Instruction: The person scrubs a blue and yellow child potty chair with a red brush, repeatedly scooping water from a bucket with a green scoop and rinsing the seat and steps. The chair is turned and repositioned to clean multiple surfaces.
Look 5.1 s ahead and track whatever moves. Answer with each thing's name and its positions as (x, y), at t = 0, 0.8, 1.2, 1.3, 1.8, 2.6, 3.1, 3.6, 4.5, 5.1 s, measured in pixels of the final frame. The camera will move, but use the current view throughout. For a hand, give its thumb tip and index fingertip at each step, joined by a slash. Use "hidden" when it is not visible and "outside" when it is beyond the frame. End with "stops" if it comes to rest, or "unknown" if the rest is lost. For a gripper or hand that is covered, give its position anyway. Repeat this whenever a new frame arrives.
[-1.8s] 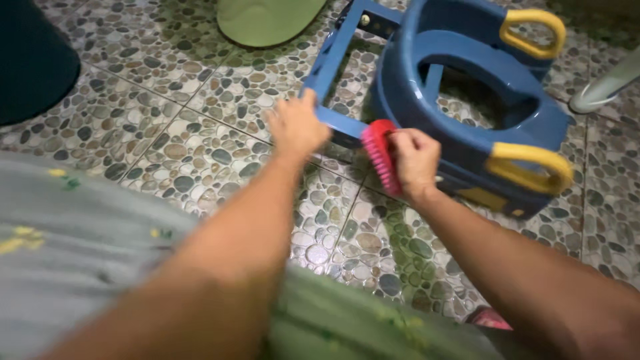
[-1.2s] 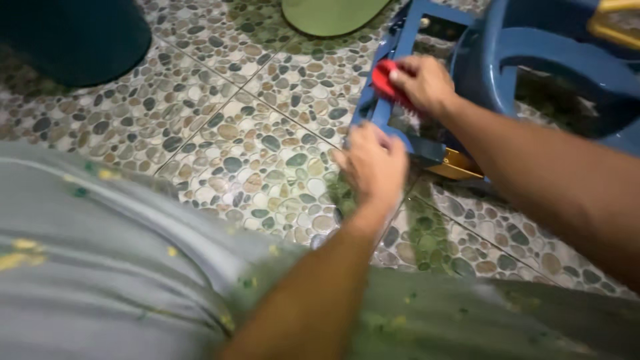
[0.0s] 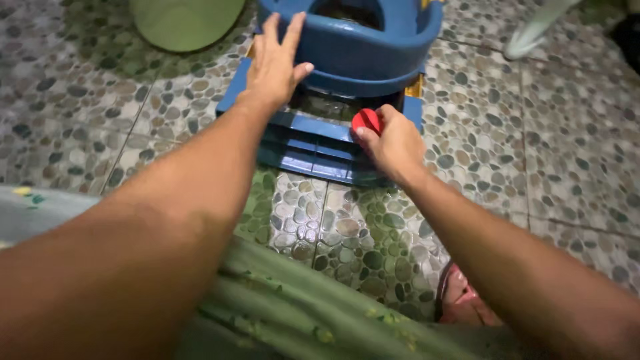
blue and yellow potty chair: (335, 70) (334, 85) (337, 91) (341, 93) (347, 92) (353, 91) (354, 96) (359, 94) (357, 90) (354, 91)
red scrub brush: (368, 126) (405, 136) (391, 144) (459, 147) (417, 198) (387, 194) (452, 167) (458, 185) (437, 174) (425, 180)
left hand: (307, 71)/(302, 15) (336, 87)/(324, 67) (340, 90)/(328, 71) (342, 89)/(329, 69) (352, 88)/(337, 67) (366, 86)/(348, 64) (366, 88)/(351, 66) (364, 89)/(351, 66) (360, 89)/(351, 60) (361, 92)/(353, 59)
right hand: (366, 131)/(381, 122) (373, 132)/(395, 126) (384, 159)/(398, 149) (420, 139)/(440, 134) (425, 180)/(440, 182) (401, 160)/(412, 158) (469, 152)/(468, 156) (471, 165)/(465, 175) (445, 155)/(445, 163) (428, 162)/(434, 172)

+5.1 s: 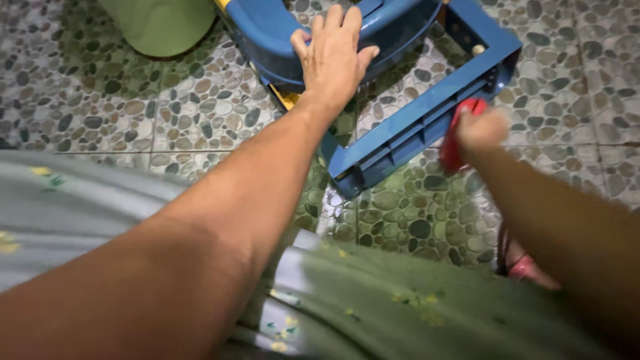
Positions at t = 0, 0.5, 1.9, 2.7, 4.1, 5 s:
blue and yellow potty chair: (365, 55) (369, 56) (372, 53) (370, 56) (379, 51) (359, 43)
red scrub brush: (460, 134) (398, 176) (339, 190) (411, 154) (327, 208) (422, 111)
left hand: (374, 54)/(357, 17) (373, 54)/(358, 16) (364, 58)/(351, 20) (366, 59)/(354, 17) (367, 58)/(352, 17) (364, 59)/(349, 32)
right hand: (460, 113)/(469, 122) (381, 171)/(383, 176) (333, 206)/(349, 204) (393, 184)/(395, 172) (327, 177)/(335, 201) (463, 86)/(448, 103)

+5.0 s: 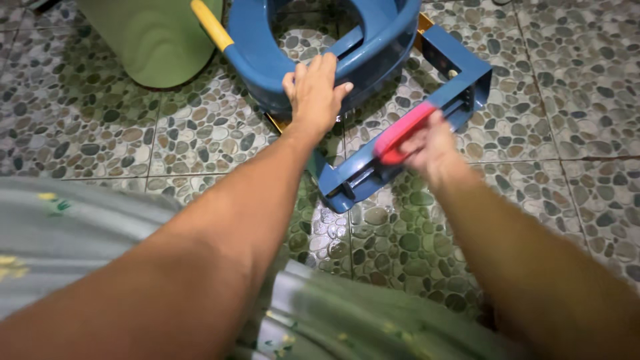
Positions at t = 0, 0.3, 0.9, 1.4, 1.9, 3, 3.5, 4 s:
blue and yellow potty chair: (345, 75) (349, 83) (341, 81) (340, 82) (339, 76) (346, 76) (320, 82) (308, 89)
red scrub brush: (405, 133) (393, 154) (418, 127) (475, 100) (466, 73) (310, 166) (401, 146) (435, 144)
left hand: (350, 88)/(336, 66) (353, 90)/(339, 63) (349, 89)/(335, 62) (354, 85)/(338, 59) (355, 84)/(337, 56) (354, 40)/(328, 24) (349, 64)/(330, 50) (346, 98)/(333, 77)
right hand: (439, 110)/(427, 126) (430, 129)/(418, 143) (409, 120)/(417, 134) (459, 80)/(468, 96) (458, 60)/(472, 71) (308, 165)/(313, 148) (371, 153)/(374, 137) (410, 135)/(420, 125)

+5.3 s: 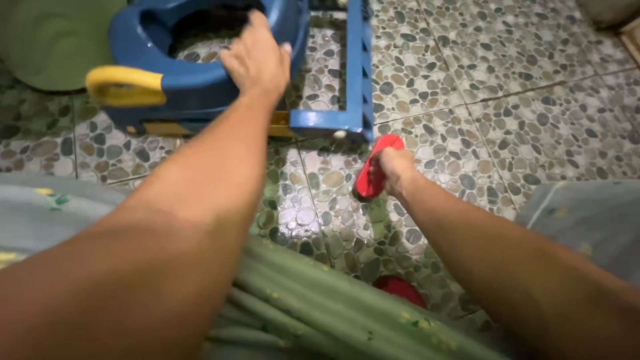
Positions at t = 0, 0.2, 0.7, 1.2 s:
red scrub brush: (377, 168) (384, 171) (359, 115) (246, 81)
left hand: (286, 45)/(258, 23) outside (269, 59)/(271, 45) (108, 138)/(102, 120)
right hand: (376, 158)/(375, 159) (382, 154)/(382, 153) (356, 97)/(354, 98) (223, 105)/(237, 80)

